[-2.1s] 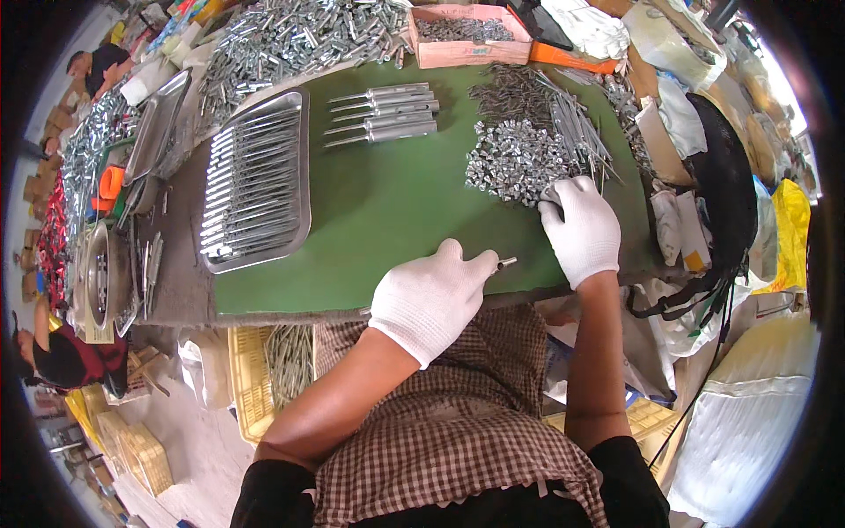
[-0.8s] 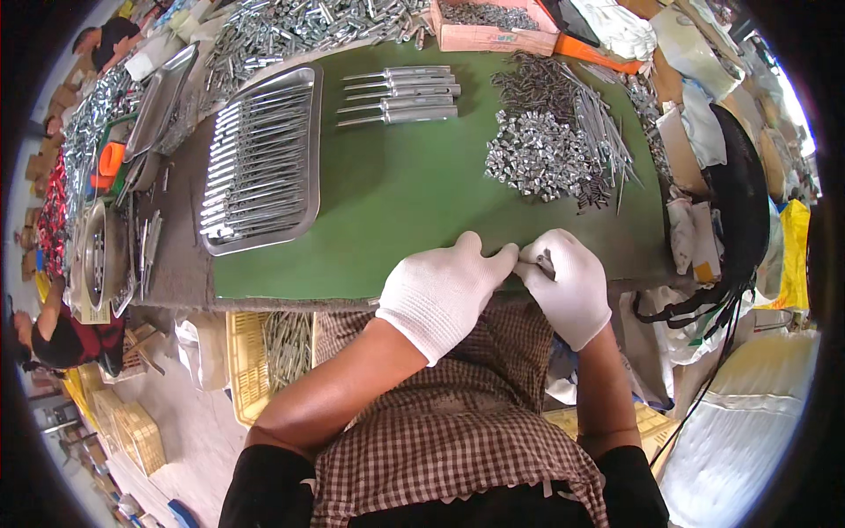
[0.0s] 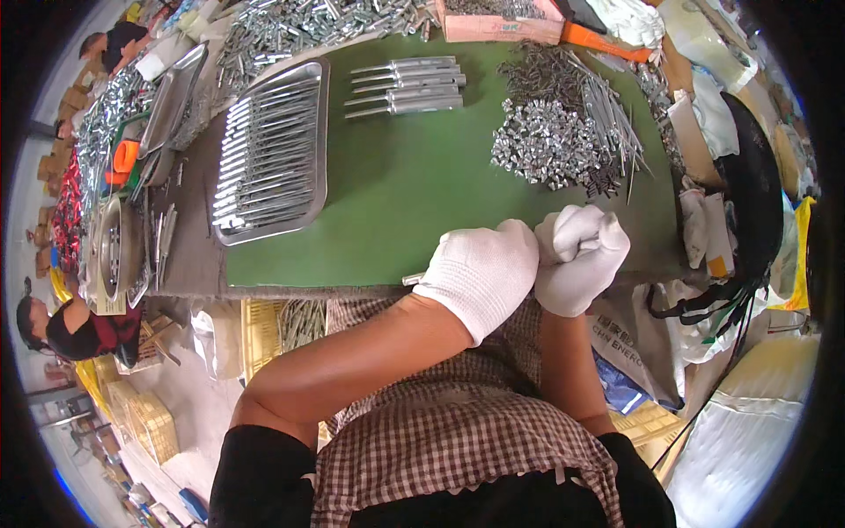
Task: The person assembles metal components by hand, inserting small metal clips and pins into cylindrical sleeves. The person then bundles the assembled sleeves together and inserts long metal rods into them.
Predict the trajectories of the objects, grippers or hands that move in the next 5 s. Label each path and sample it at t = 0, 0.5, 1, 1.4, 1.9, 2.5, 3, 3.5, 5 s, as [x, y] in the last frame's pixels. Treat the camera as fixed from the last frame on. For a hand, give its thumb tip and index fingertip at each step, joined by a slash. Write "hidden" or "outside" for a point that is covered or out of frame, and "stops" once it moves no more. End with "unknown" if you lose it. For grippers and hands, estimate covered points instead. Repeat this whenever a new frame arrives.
metal sleeve with rod: [413, 107] [413, 107] [413, 117] [422, 197] [422, 208] [449, 243] [465, 261] [459, 258] [469, 263]
metal sleeve with rod: [412, 95] [412, 95] [412, 105] [418, 182] [416, 171] stops
metal sleeve with rod: [417, 83] [417, 83] [416, 92] [424, 166] [423, 156] stops
metal sleeve with rod: [413, 74] [413, 74] [413, 83] [420, 152] [419, 142] stops
metal sleeve with rod: [411, 65] [411, 65] [409, 73] [416, 138] [415, 128] stops
thin metal push tool: [581, 246] [582, 232] [574, 238] [575, 235] [579, 229] [568, 242] [558, 253] [572, 240] [605, 202]
left hand: [506, 257]/[500, 249] [336, 316]/[325, 290] [440, 68]/[428, 69] [448, 133]/[439, 132] [450, 217]/[441, 200] [467, 259]/[462, 240] [472, 270]/[495, 240] [475, 260]/[494, 249] [491, 262]/[498, 250]
right hand: [616, 215]/[567, 257] [600, 210]/[578, 191] [588, 213]/[566, 194] [581, 210]/[559, 193] [576, 213]/[554, 194] [538, 236]/[513, 227] [530, 254]/[527, 249] [548, 232]/[548, 222] [585, 196]/[593, 192]

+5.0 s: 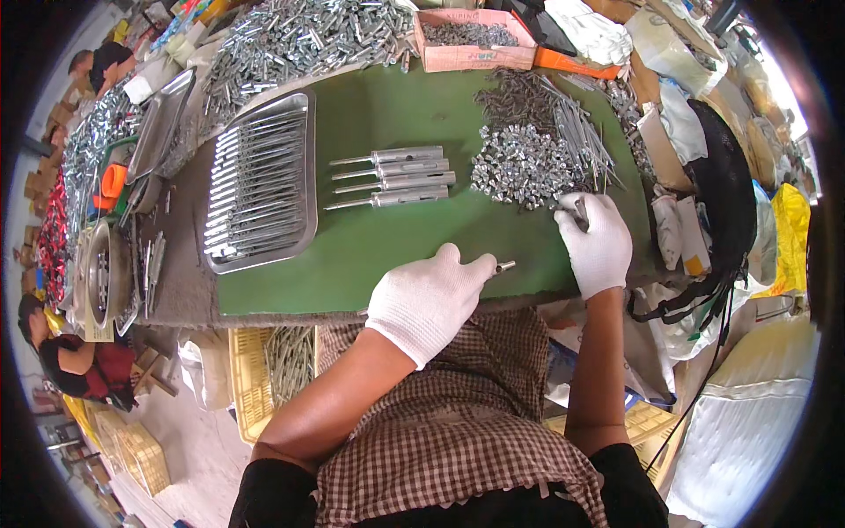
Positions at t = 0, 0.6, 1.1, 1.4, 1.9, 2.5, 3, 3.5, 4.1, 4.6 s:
metal sleeve with rod: [452, 284] [450, 287] [449, 285] [446, 288] [361, 332] hidden hidden hidden hidden hidden
metal sleeve with rod: [397, 198] [397, 198] [397, 198] [397, 198] [397, 198] [395, 212] [443, 274] [459, 278] stops
thin metal push tool: [580, 215] [527, 277] [557, 237] [545, 250] [563, 241] [554, 274] [530, 260] [545, 267] [536, 213] hidden
left hand: [473, 281]/[479, 269] [471, 285]/[477, 270] [461, 288]/[482, 260] [463, 289]/[482, 264] [396, 329]/[388, 301] [420, 219]/[412, 203] [467, 289]/[474, 256] [470, 281]/[491, 262] [475, 279]/[485, 268] [476, 281]/[482, 268]
right hand: [560, 212]/[567, 207] [506, 274]/[510, 264] [564, 225]/[537, 231] [575, 217]/[537, 251] [581, 221]/[557, 226] [570, 245]/[537, 237] [521, 256]/[498, 255] [519, 269]/[515, 266] [525, 213]/[537, 203] [513, 274]/[516, 266]

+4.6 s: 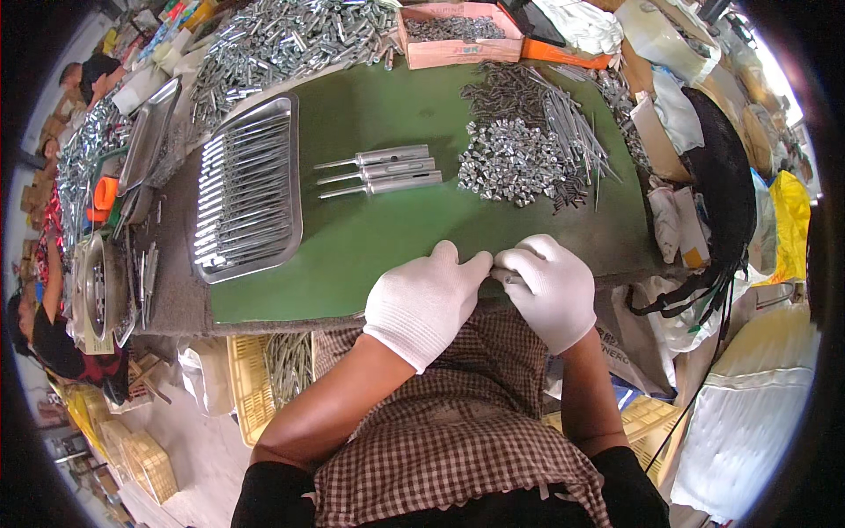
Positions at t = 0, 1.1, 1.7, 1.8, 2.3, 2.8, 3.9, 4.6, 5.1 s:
metal sleeve with rod: [389, 185] [389, 185] [389, 185] [389, 185] [389, 185] [389, 185] [393, 226] [435, 278] [438, 282]
thin metal push tool: hidden [547, 239] [527, 268] [529, 268] [557, 228] [555, 252] [536, 260] [531, 258] [550, 247]
left hand: [468, 281]/[474, 268] [471, 277]/[476, 267] [468, 281]/[476, 266] [468, 284]/[481, 261] [464, 283]/[482, 256] [481, 272]/[475, 263] [417, 236]/[413, 214] [448, 282]/[474, 258] [459, 279]/[476, 265]
right hand: [505, 273]/[508, 265] [547, 237]/[545, 224] [509, 271]/[511, 261] [506, 272]/[512, 263] [588, 198]/[548, 231] [585, 217]/[537, 265] [530, 237]/[503, 224] [509, 264]/[507, 264] [531, 244]/[528, 236]

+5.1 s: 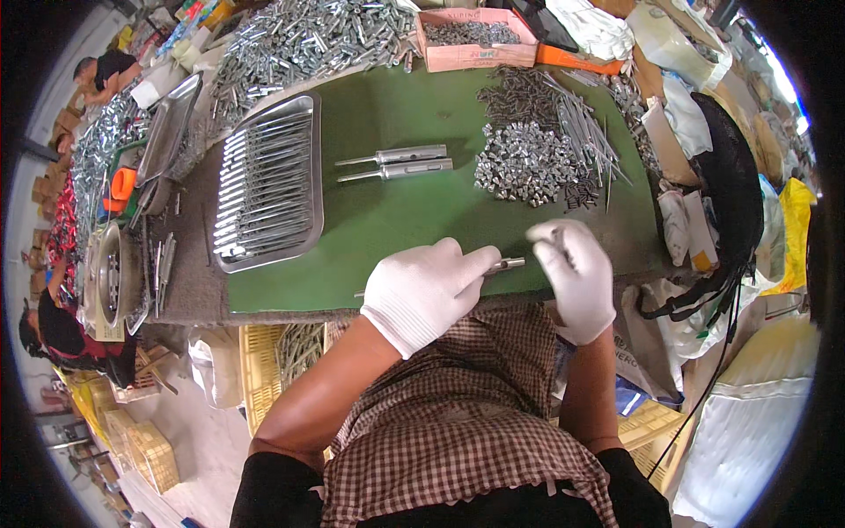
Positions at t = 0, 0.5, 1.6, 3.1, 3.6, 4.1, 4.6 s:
metal sleeve with rod: [454, 277] [457, 280] [459, 280] [456, 277] [454, 282] [380, 318] hidden
thin metal push tool: [562, 247] [555, 186] [534, 272] [542, 259] [547, 257] [570, 233] [555, 233]
left hand: [475, 275]/[491, 262] [480, 276]/[489, 266] [483, 277]/[490, 264] [472, 281]/[496, 252] [477, 284]/[487, 265] [408, 321]/[401, 290] [425, 195]/[423, 172]
right hand: [544, 243]/[541, 236] [554, 183]/[562, 179] [517, 270]/[520, 256] [517, 261]/[526, 244] [577, 220]/[529, 255] [581, 212]/[558, 218] [555, 207]/[528, 203]

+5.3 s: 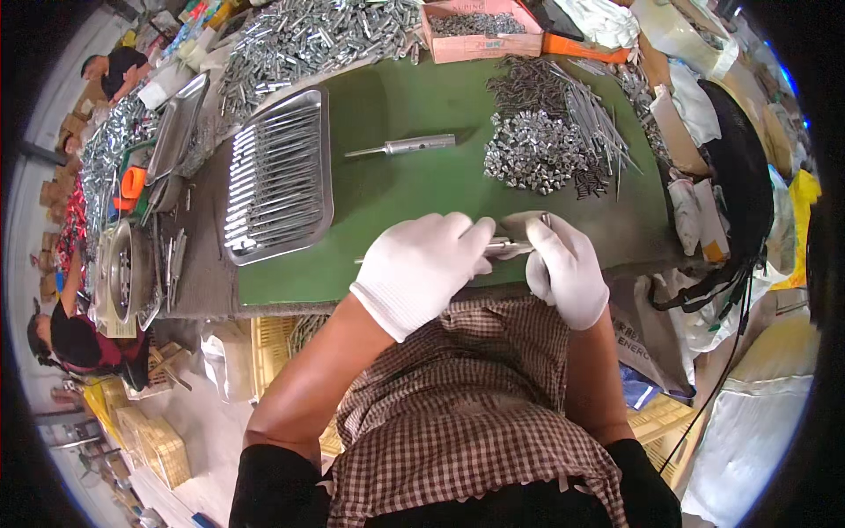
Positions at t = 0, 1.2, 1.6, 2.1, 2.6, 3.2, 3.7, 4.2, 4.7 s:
metal sleeve with rod: [456, 251] [451, 266] [468, 267] [475, 268] [473, 270] [473, 269] [471, 269] [467, 264] hidden
thin metal push tool: [544, 227] [481, 129] [553, 262] [583, 178] [547, 259] [535, 253] [574, 218] [574, 237] [561, 212]
left hand: [474, 263]/[483, 232] [482, 261]/[485, 251] [497, 266]/[503, 251] [496, 264]/[503, 252] [497, 267]/[501, 255] [489, 273]/[510, 246] [487, 277]/[510, 245] [505, 258]/[503, 245] [381, 281]/[378, 249]
right hand: [537, 218]/[511, 226] [481, 138]/[480, 133] [532, 261]/[534, 249] [569, 178]/[577, 174] [538, 257]/[535, 247] [532, 254]/[543, 247] [605, 191]/[563, 216] [605, 204]/[563, 249] [560, 202]/[537, 201]

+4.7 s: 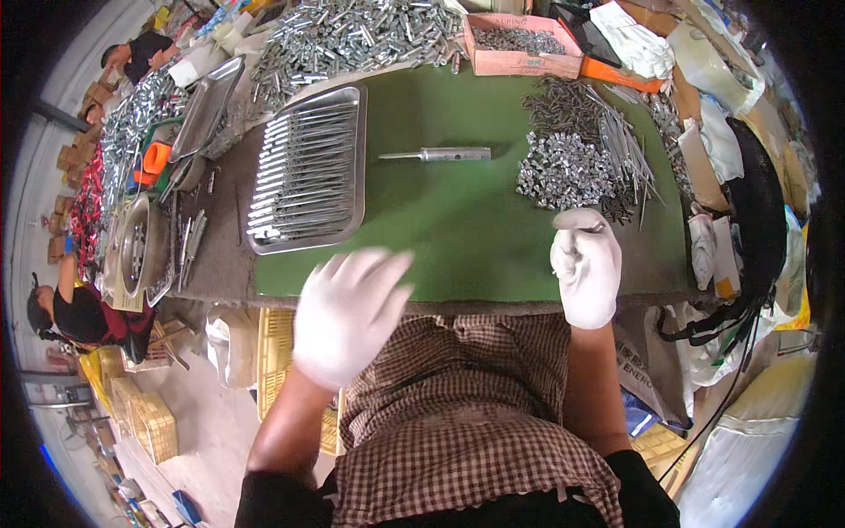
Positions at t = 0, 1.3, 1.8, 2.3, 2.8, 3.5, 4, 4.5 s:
metal sleeve with rod: [444, 154] [488, 268] [489, 276] [488, 274] [492, 283] stops
thin metal push tool: [582, 235] [572, 255] [560, 177] [571, 189] [587, 197] [607, 207] [586, 231] [569, 275]
left hand: [400, 287]/[400, 256] [500, 274]/[522, 257] [506, 274]/[517, 265] [511, 275]/[522, 264] [514, 282]/[526, 265] stops
right hand: [583, 225]/[560, 222] [556, 252]/[549, 276] [560, 178]/[564, 168] [567, 198]/[568, 187] [553, 273]/[557, 266] [594, 208]/[600, 202] [578, 233]/[582, 223] [561, 273]/[558, 264]

